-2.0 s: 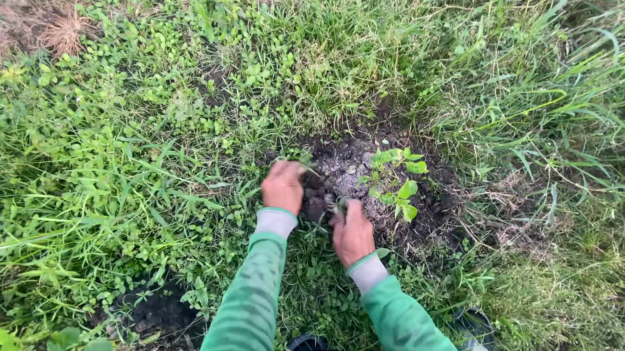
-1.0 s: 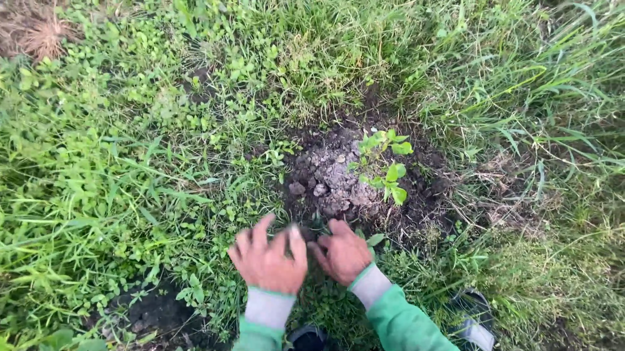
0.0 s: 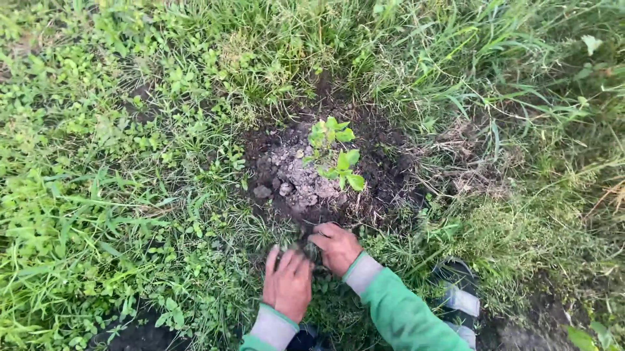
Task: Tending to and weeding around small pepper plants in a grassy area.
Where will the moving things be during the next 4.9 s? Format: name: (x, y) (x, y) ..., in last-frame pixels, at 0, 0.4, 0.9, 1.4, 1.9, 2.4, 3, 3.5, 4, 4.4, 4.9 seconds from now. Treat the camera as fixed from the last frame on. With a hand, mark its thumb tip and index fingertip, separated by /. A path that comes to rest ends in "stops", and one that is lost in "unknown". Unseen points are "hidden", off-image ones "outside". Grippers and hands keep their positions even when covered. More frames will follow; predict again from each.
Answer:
left hand: (309, 264)/(306, 252) (362, 271)/(357, 243) (311, 221)/(307, 205) (349, 210)/(355, 190) (380, 248)/(378, 233) (377, 251)/(369, 220) (315, 181)/(285, 152) (321, 150)/(311, 154) (319, 173)/(316, 146) (336, 146)/(314, 110) (283, 91)/(275, 104)
right hand: (324, 247)/(312, 237) (350, 222)/(378, 210) (386, 164)/(391, 146) (431, 176)/(430, 171) (361, 152)/(361, 145) (376, 159)/(379, 157) (414, 233)/(419, 217) (384, 209)/(377, 193) (362, 153)/(353, 143) (369, 161)/(364, 154) (370, 173)/(363, 167)

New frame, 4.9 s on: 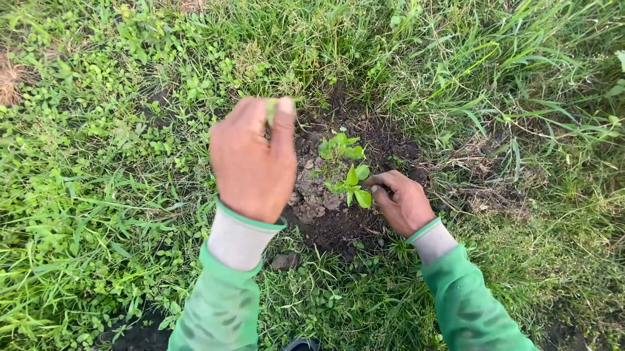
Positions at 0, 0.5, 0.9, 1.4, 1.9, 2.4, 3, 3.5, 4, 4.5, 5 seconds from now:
left hand: (289, 107)/(280, 120) (324, 141)/(324, 125) (343, 246)/(325, 206) (343, 255)/(334, 240) (369, 319)/(377, 290) (332, 269)/(309, 232) outside/(290, 350) outside outside outside outside
right hand: (376, 190)/(368, 183) (380, 194)/(373, 183) (366, 228)/(364, 199) (379, 230)/(381, 221) (395, 187)/(391, 162) (359, 233)/(367, 227) (304, 314)/(286, 298) outside (167, 349)/(154, 342) outside outside

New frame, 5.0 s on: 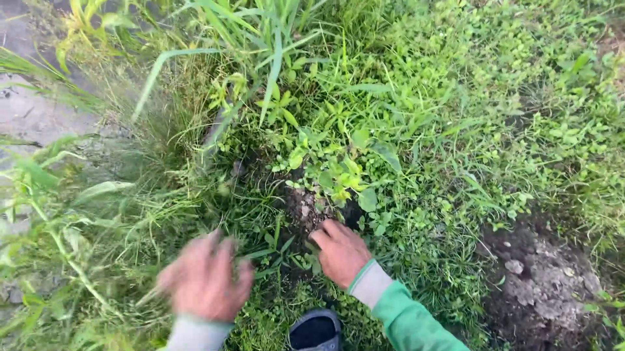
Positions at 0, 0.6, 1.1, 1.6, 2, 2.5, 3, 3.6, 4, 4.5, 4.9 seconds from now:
leafy weed stalk: (279, 107) (279, 107) (279, 107) (279, 107) (305, 84) (209, 154) (217, 216) stops
left hand: (245, 260)/(231, 240) (220, 294)/(212, 290) (293, 145)/(251, 130) (259, 155)/(255, 150) (290, 115)/(287, 103) (207, 192)/(193, 181) (310, 209)/(286, 182) (284, 168)/(268, 147) (259, 153)/(261, 149) (243, 151)/(237, 128) (245, 204)/(240, 188)
right hand: (322, 251)/(315, 239) (334, 271)/(327, 260) (367, 263)/(358, 250) (348, 257)/(342, 246) (361, 259)/(355, 248) (362, 253)/(357, 245) (352, 270)/(345, 254) (376, 230)/(376, 218) (378, 236)/(372, 220) (384, 229)/(383, 220) (369, 239)/(365, 229)

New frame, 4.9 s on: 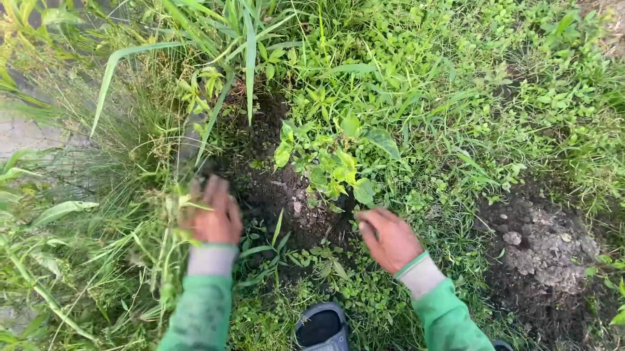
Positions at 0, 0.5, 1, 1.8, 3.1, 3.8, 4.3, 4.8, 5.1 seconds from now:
bunch of grass blades and weeds: (293, 253) (304, 281) (194, 228) hidden hidden hidden hidden hidden hidden
clump of leafy weeds with roots: hidden hidden hidden hidden (333, 124) (333, 124) (333, 128) (363, 158) (453, 215)
left hand: (233, 200)/(226, 183) (284, 270)/(288, 258) (234, 292)/(220, 256) (281, 157)/(284, 155) (295, 150)/(287, 133) (287, 143)/(276, 129) (294, 148)/(281, 133) (297, 146)/(296, 137) (248, 174)/(246, 180)
right hand: (362, 225)/(357, 215) (321, 268)/(311, 258) (290, 332)/(280, 322) (344, 187)/(341, 175) (332, 156)/(330, 155) (319, 149)/(325, 141) (305, 146)/(295, 129) (381, 176)/(364, 189) (483, 228)/(458, 222)

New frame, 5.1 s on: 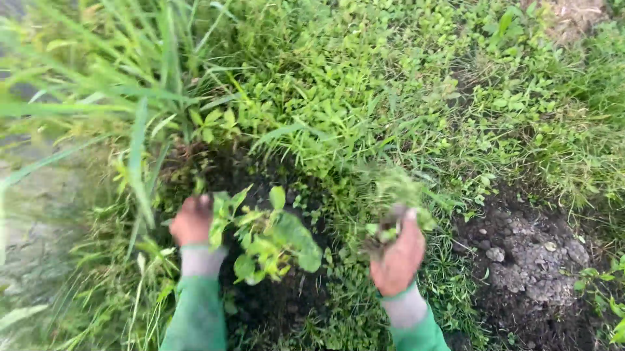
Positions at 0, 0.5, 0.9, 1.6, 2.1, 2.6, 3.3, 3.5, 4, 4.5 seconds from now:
left hand: (204, 201)/(204, 207) (185, 336)/(170, 320) (249, 221)/(243, 193) (240, 169)/(235, 171) (223, 172)/(218, 174) (280, 201)/(269, 181) (217, 196)/(206, 192) (251, 212)/(228, 196) (206, 197)/(201, 199) (219, 216)/(215, 207)
right hand: (412, 214)/(390, 213) (271, 335)/(267, 330) (303, 201)/(301, 174) (295, 199)/(288, 194) (309, 180)/(305, 171) (309, 186)/(299, 174) (314, 176)/(305, 162) (322, 167)/(318, 153) (328, 192)/(320, 189) (341, 188)/(330, 180)

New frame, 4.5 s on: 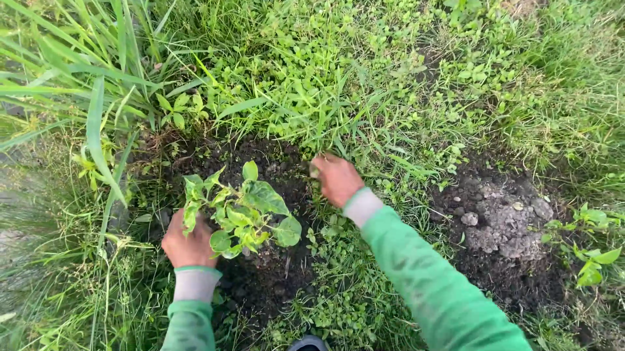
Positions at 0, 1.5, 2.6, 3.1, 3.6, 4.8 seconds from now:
small broadleaf weed: (318, 239) (318, 239) (318, 239) (351, 244) (371, 259) hidden
left hand: (201, 214)/(197, 206) (290, 259)/(292, 247) (326, 254)/(327, 245) (351, 259)/(326, 232) (335, 284)/(339, 266) (327, 296)/(302, 261)
right hand: (324, 180)/(313, 173) (331, 177)/(331, 175) (336, 212)/(323, 196) (364, 233)/(348, 207) (377, 243)/(361, 239) (354, 279)/(324, 237)

